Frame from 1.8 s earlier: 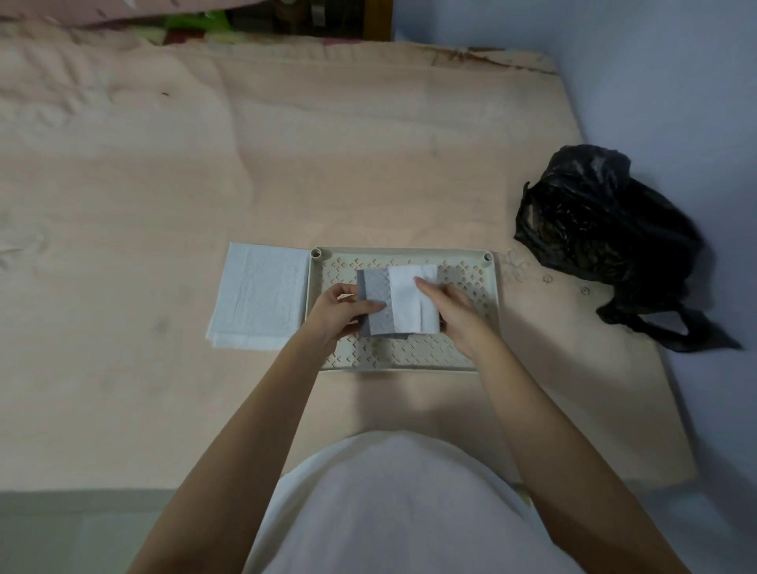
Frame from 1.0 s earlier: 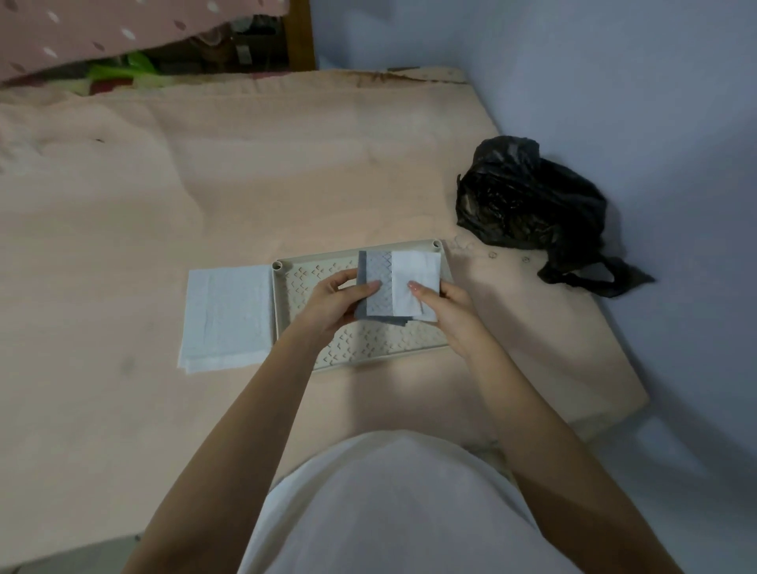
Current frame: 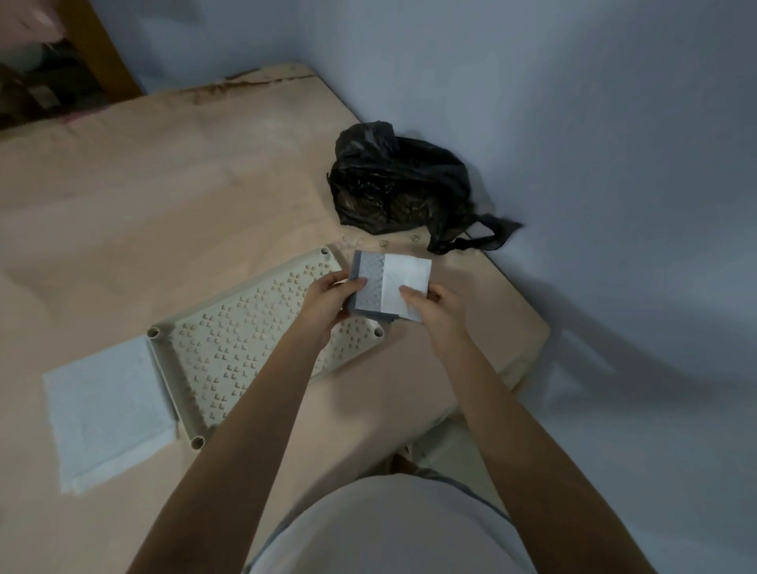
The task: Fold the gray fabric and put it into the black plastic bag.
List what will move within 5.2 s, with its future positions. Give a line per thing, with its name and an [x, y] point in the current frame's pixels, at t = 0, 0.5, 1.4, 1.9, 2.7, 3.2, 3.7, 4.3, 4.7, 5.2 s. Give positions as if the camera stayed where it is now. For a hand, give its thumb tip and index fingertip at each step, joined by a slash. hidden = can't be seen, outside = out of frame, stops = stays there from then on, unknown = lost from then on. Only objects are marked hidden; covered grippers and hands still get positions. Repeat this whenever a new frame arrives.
small folded gray and white fabric: [390, 285] [401, 226] [417, 208] [412, 223] [415, 204] [408, 209] [411, 206] [411, 206] [408, 195] [434, 140]
black plastic bag: [402, 185] [402, 185] [402, 185] [402, 185] [402, 185] [402, 185] [411, 182] [412, 185] [421, 182] [434, 143]
left hand: [365, 280]/[358, 275] [377, 228]/[366, 228] [404, 211]/[391, 207] [396, 226]/[381, 218] [401, 233]/[397, 217] [404, 246]/[395, 231] [394, 225]/[392, 220] [358, 209]/[351, 213] [329, 170]/[322, 162] [360, 48]/[365, 40]
right hand: [403, 290]/[409, 288] [415, 225]/[423, 215] [428, 210]/[447, 195] [424, 225]/[445, 211] [400, 225]/[409, 218] [395, 232]/[408, 216] [437, 236]/[439, 227] [481, 232]/[482, 239] [526, 195]/[525, 207] [583, 95]/[574, 62]

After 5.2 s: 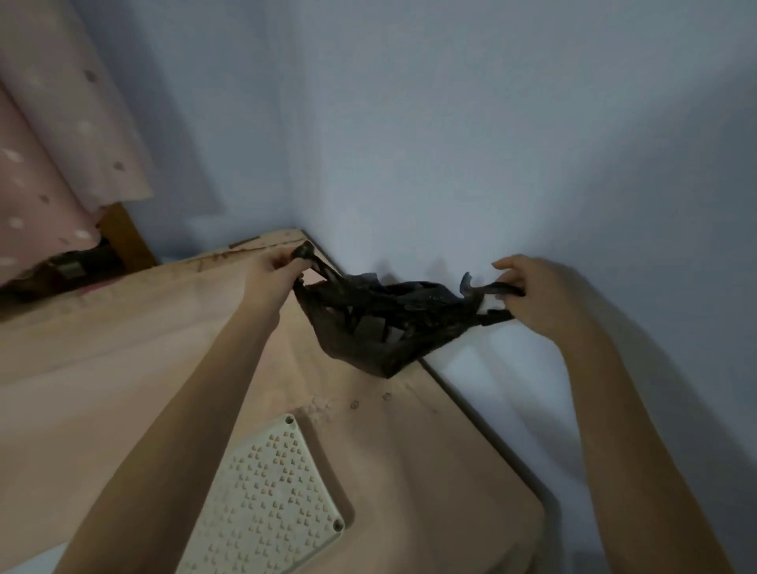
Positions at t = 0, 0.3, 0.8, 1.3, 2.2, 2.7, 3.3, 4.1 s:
black plastic bag: [384, 325] [379, 312] [364, 316] [357, 314] [387, 354] [382, 364] [384, 370] [373, 376]
left hand: [309, 260]/[313, 256] [296, 197]/[294, 199] [250, 190]/[254, 202] [228, 189]/[231, 194] [389, 257]/[396, 238] [408, 264]/[405, 256] [392, 254]/[388, 265] [403, 275]/[405, 274]
right hand: [506, 293]/[493, 265] [534, 215]/[527, 202] [496, 215]/[490, 206] [528, 164]/[498, 171] [411, 232]/[396, 238] [400, 250]/[389, 258] [408, 258]/[412, 249] [383, 316]/[369, 299]

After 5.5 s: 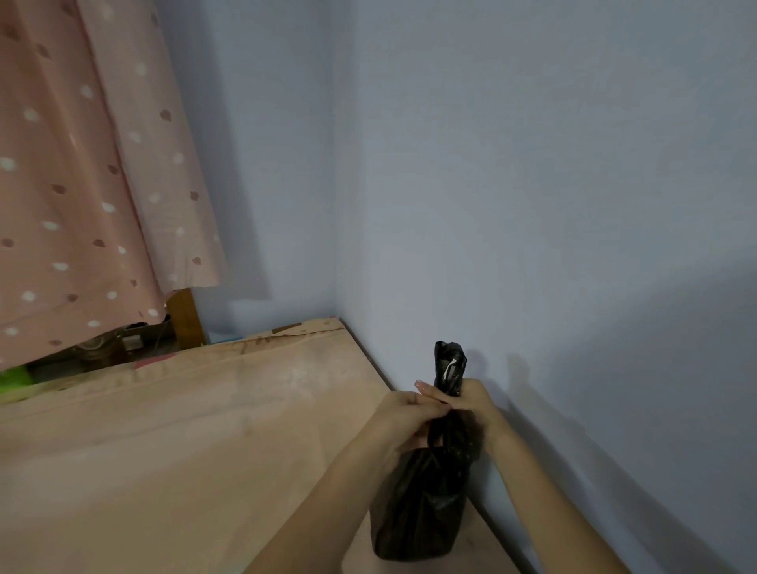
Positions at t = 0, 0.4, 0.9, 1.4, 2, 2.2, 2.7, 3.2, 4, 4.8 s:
black plastic bag: [423, 491] [420, 485] [422, 479] [420, 476] [413, 489] [415, 484] [420, 511] [416, 504] [419, 496] [418, 510]
left hand: [454, 409]/[452, 413] [454, 418]/[428, 398] [417, 393]/[428, 388] [437, 411]/[430, 374] [404, 399]/[397, 396] [383, 409]/[367, 404] [406, 442]/[412, 429] [399, 459]/[400, 458] [346, 453]/[346, 472] outside/[393, 486]
right hand: [416, 387]/[446, 403] [434, 372]/[422, 396] [444, 373]/[428, 386] [455, 376]/[437, 375] [439, 417]/[434, 395] [465, 418]/[467, 430] [439, 439]/[437, 441] [461, 461]/[456, 465] [502, 494]/[500, 499] [464, 531]/[485, 505]

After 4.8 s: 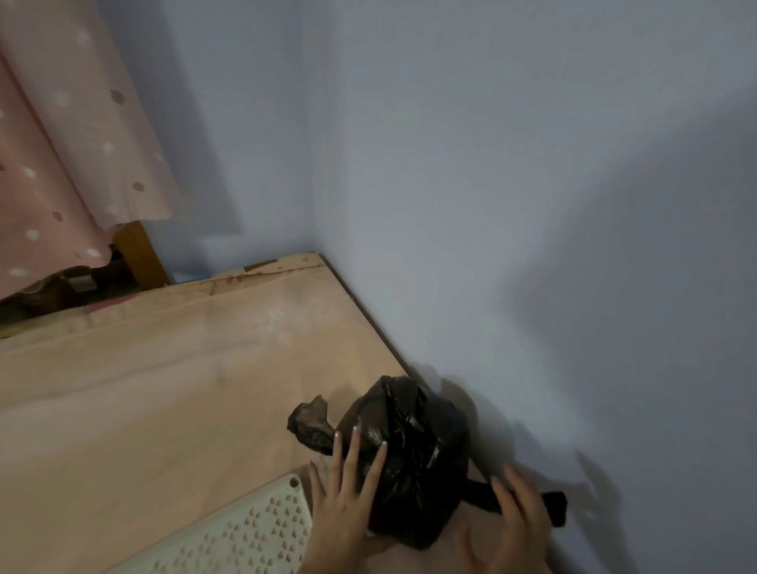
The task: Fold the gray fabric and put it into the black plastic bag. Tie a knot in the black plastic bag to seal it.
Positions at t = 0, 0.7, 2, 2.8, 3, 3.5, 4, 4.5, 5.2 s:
black plastic bag: [405, 458] [390, 400] [381, 380] [381, 380] [381, 380] [381, 380] [381, 380] hidden hidden
left hand: [400, 530]/[379, 439] [382, 450]/[366, 390] [185, 572]/[176, 532] outside outside outside outside unknown
right hand: [460, 502]/[482, 469] [381, 476]/[408, 401] [227, 554]/[242, 509] outside outside outside outside unknown

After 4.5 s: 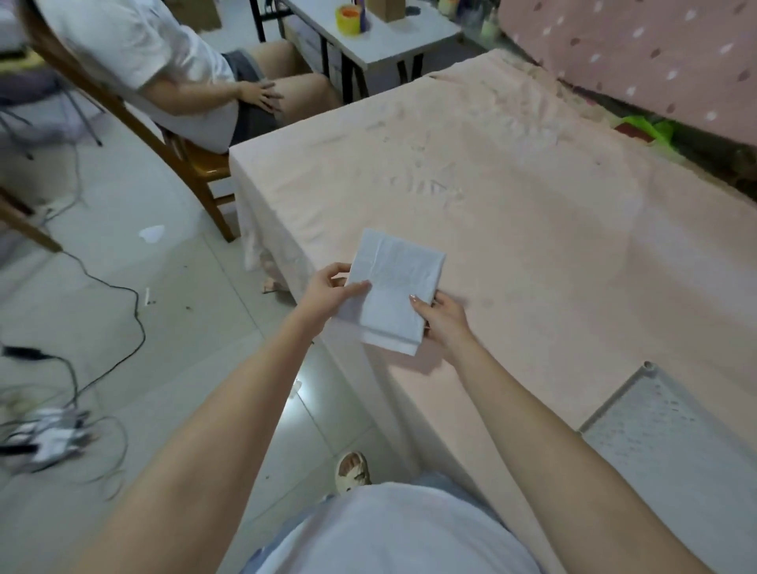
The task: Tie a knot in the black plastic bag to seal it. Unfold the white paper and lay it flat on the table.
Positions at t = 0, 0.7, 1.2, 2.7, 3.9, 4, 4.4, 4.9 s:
white paper pad with gray center: [392, 291] [379, 242] [414, 252] [390, 271] [424, 238] [428, 242] [429, 253] [428, 255]
left hand: [370, 284]/[362, 272] [359, 232]/[356, 230] [397, 238]/[396, 235] [357, 270]/[378, 254] [429, 211]/[438, 199] [428, 216]/[446, 199] [432, 223]/[446, 212] [425, 227]/[427, 214]
right hand: [408, 299]/[411, 296] [396, 253]/[399, 251] [428, 265]/[432, 265] [390, 297]/[431, 283] [459, 257]/[468, 252] [465, 256]/[473, 252] [468, 257]/[476, 258] [470, 259]/[484, 268]

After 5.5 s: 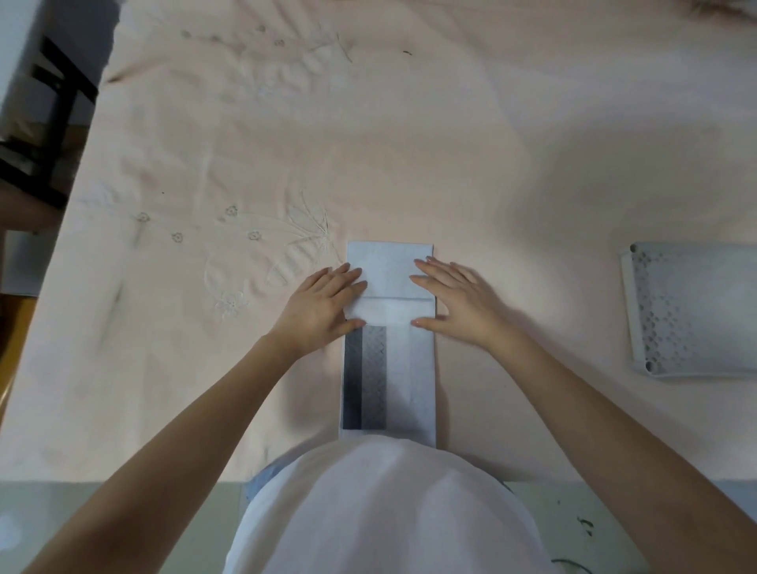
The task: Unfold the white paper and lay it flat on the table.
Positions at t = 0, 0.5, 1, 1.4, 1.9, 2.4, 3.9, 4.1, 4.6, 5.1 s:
white paper pad with gray center: [389, 341] [391, 337] [390, 307] [389, 309] [391, 305] [391, 311] [447, 341] [466, 339] [482, 331] [484, 334]
left hand: [363, 321]/[358, 289] [359, 251]/[353, 251] [357, 205]/[346, 202] [358, 209]/[337, 203] [382, 206]/[358, 201] [418, 247]/[385, 224] [531, 256]/[517, 257] [571, 259]/[554, 259] [589, 275]/[575, 278] [567, 280]/[567, 276]
right hand: [413, 319]/[415, 275] [411, 294]/[416, 255] [416, 214]/[430, 221] [417, 211]/[438, 209] [422, 224]/[429, 230] [407, 342]/[431, 326] [535, 373]/[544, 387] [579, 378]/[597, 397] [610, 377]/[615, 391] [591, 367]/[600, 368]

